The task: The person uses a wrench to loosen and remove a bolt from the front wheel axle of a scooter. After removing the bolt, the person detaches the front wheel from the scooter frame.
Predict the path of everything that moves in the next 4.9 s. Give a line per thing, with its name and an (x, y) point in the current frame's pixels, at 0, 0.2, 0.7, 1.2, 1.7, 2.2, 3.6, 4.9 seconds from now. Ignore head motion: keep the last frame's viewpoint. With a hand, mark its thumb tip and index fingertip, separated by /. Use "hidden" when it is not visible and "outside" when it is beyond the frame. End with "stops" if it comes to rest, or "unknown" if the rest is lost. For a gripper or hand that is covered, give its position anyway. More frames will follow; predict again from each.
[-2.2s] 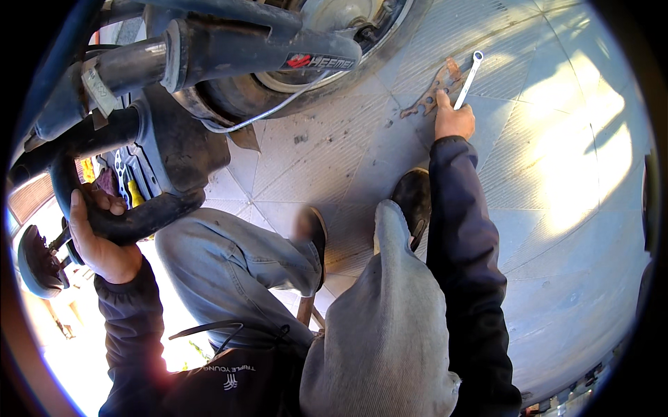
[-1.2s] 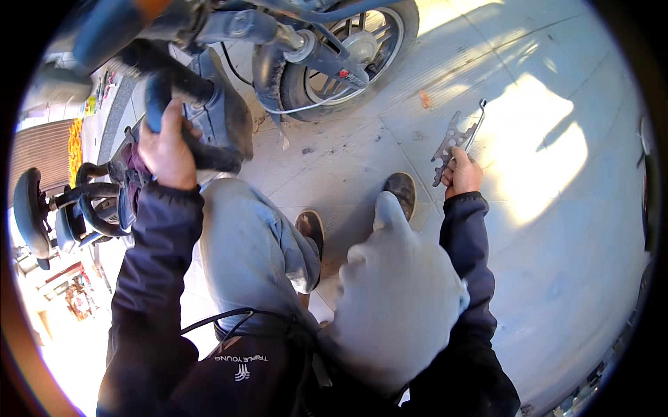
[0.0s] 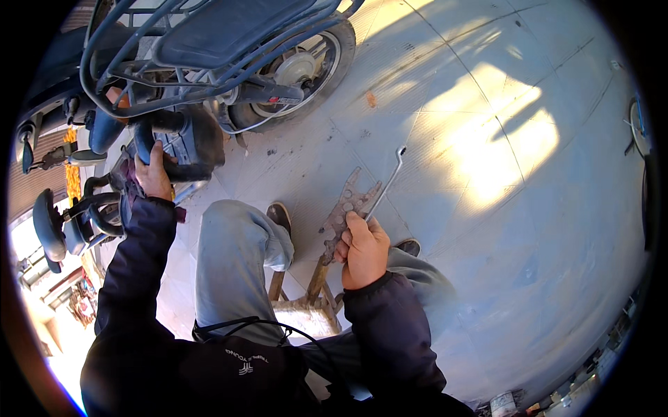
silver ring wrench: (385, 191) (377, 188) (429, 242) (518, 174) (534, 56) (535, 9) outside (309, 8)
rusty flat multi-hole wrench: (345, 212) (340, 219) (388, 293) (494, 210) hidden outside outside (317, 20)
left hand: (157, 143)/(157, 147) (158, 159)/(150, 163) (379, 283)/(368, 277) (491, 209)/(483, 210) unknown
right hand: (353, 213)/(352, 222) (348, 218)/(349, 227) (400, 294)/(389, 293) (503, 222)/(487, 223) (537, 84)/(540, 100) (552, 35)/(558, 44) outside (335, 6)/(337, 15)

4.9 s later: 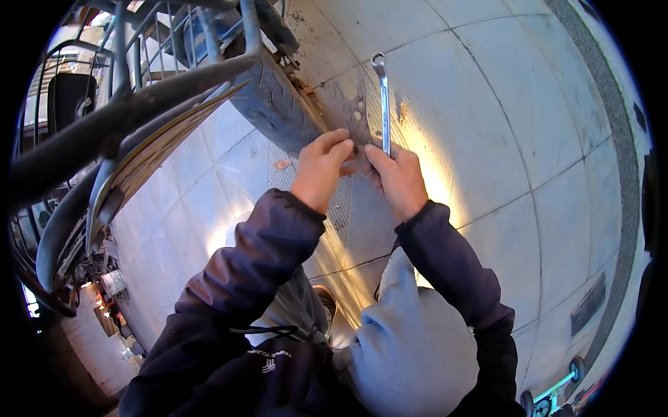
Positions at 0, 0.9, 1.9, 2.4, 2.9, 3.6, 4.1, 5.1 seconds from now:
silver ring wrench: (384, 112) (343, 68) (341, 62) (336, 75) (336, 69) (315, 64) (323, 67) (323, 66)
rusty flat multi-hole wrench: (353, 120) (323, 79) (318, 71) (313, 78) (311, 76) (294, 72) (298, 72) (301, 72)
left hand: (346, 139)/(353, 137) (308, 187)/(316, 192) (301, 191)/(310, 198) (304, 189)/(311, 197) (303, 191)/(311, 197) (302, 191)/(310, 197) (242, 162)/(251, 160) (218, 116)/(217, 105)
right hand: (370, 151)/(364, 151) (337, 95)/(336, 101) (329, 79)/(325, 86) (326, 82)/(314, 89) (321, 78)/(309, 83) (302, 71)/(293, 75) (304, 79)/(295, 86) (303, 82)/(293, 95)

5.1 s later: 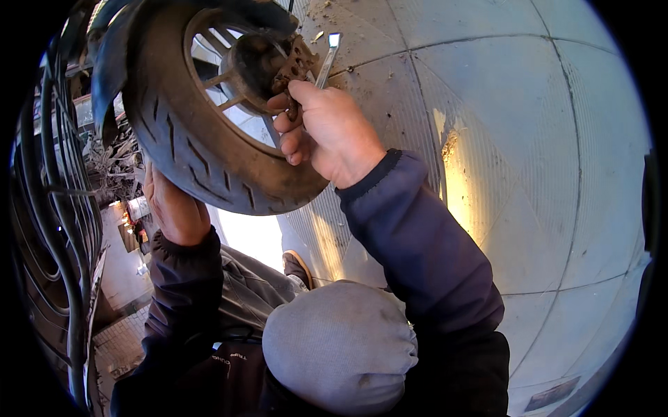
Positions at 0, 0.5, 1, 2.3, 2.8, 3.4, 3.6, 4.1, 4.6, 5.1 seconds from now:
silver ring wrench: (325, 71) (363, 82) (356, 89) (467, 185) stops
rusty flat multi-hole wrench: (296, 71) (321, 85) (323, 88) (385, 194) (370, 220) (331, 76) (313, 67) (286, 53) (289, 62) (289, 58)
left hand: (169, 156)/(174, 130) (179, 154)/(183, 130) (168, 162)/(189, 144) (333, 225)/(319, 252) (308, 223)/(301, 247) (288, 233)/(291, 227) (273, 240)/(276, 232) (168, 199)/(186, 195) (152, 196)/(165, 184) (152, 187)/(164, 182)
right hand: (297, 89)/(280, 108) (330, 105)/(318, 121) (331, 118)/(314, 124) (433, 213)/(452, 160) (422, 236)/(423, 194) (342, 95)/(353, 100) (321, 79)/(330, 92) (295, 66)/(309, 75) (275, 76)/(301, 79) (271, 73)/(297, 86)

